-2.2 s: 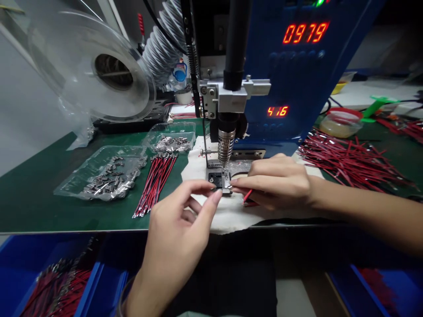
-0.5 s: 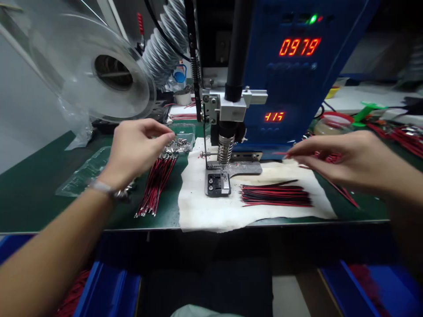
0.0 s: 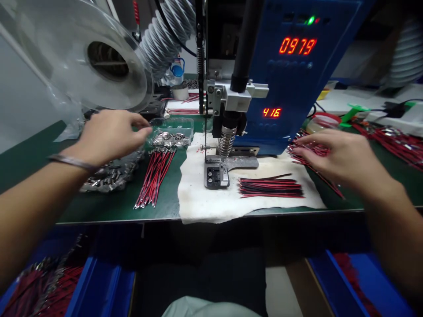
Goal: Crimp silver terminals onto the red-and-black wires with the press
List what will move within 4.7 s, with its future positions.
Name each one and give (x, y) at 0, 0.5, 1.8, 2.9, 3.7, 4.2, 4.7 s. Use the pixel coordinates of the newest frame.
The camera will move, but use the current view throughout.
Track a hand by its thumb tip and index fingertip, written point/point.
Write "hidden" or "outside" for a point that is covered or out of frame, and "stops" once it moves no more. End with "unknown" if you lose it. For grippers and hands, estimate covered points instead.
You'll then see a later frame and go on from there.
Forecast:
red-and-black wire pair: (271, 178) (251, 170) (251, 167) stops
silver terminal: hidden hidden hidden (210, 153) (220, 165) stops
left hand: (151, 134)/(145, 132) (105, 177)/(97, 173) (117, 180)/(110, 179) (208, 154)/(209, 150) (219, 164)/(218, 164) (220, 164)/(218, 164) (221, 163)/(214, 166)
right hand: (296, 154)/(294, 148) (252, 181)/(247, 182) (233, 167)/(231, 169) (229, 167)/(230, 169) (230, 167)/(230, 168) stops

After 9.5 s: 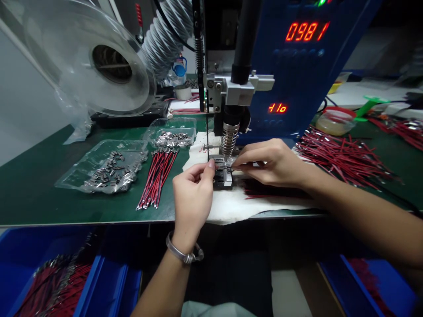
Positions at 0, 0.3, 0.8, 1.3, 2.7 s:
red-and-black wire pair: (252, 166) (252, 166) (252, 167) (252, 167) (152, 175)
silver terminal: (220, 166) (220, 166) (220, 167) (220, 167) (146, 153)
left hand: (218, 162)/(218, 169) (217, 162)/(219, 167) (215, 163)/(217, 168) (216, 163)/(217, 169) (160, 158)/(144, 177)
right hand: (240, 168)/(235, 172) (241, 168)/(235, 172) (240, 168)/(235, 171) (240, 168)/(235, 171) (264, 183)/(259, 181)

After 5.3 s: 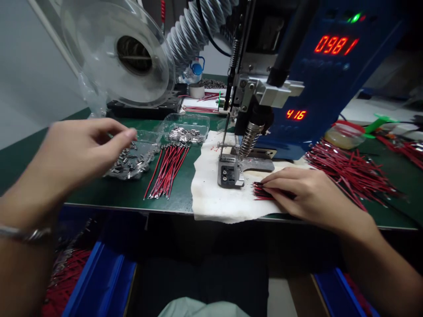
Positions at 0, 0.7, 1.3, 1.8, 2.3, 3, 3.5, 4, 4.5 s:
red-and-black wire pair: (274, 187) (266, 169) stops
silver terminal: hidden hidden hidden (212, 149) (235, 163) (239, 163) stops
right hand: (271, 190)/(264, 192) (267, 171)/(265, 172) (257, 171)/(254, 172) (250, 165)/(245, 169) stops

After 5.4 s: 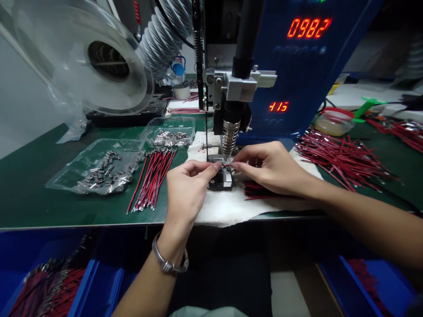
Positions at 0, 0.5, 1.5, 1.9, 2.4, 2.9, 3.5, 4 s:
left hand: (222, 163)/(216, 168) (222, 163)/(216, 168) (222, 163)/(217, 168) (222, 163)/(216, 168) (221, 163)/(216, 167) (220, 163)/(216, 168) (215, 163)/(218, 174) (215, 163)/(217, 177)

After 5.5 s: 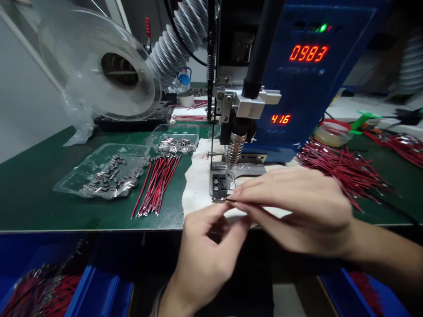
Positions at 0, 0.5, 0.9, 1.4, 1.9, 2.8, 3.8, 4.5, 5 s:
red-and-black wire pair: (251, 203) (241, 208) (171, 220) (141, 188) hidden hidden hidden hidden hidden
silver terminal: (220, 201) (206, 200) (171, 181) (148, 159) hidden hidden hidden hidden hidden
red-and-black wire pair: hidden hidden hidden hidden (274, 191) (257, 179) (254, 177) stops
left hand: (246, 216)/(245, 218) (245, 214)/(241, 245) (176, 190)/(168, 208) (147, 158)/(132, 170) (123, 162)/(118, 158) (130, 163)/(122, 162) (222, 171)/(222, 171) (228, 173)/(226, 171) (228, 172)/(220, 172)
right hand: (246, 206)/(233, 206) (232, 213)/(218, 209) (257, 201)/(249, 195) (261, 195)/(253, 193) (263, 193)/(258, 196) (250, 176)/(247, 177) (239, 176)/(236, 177) stops

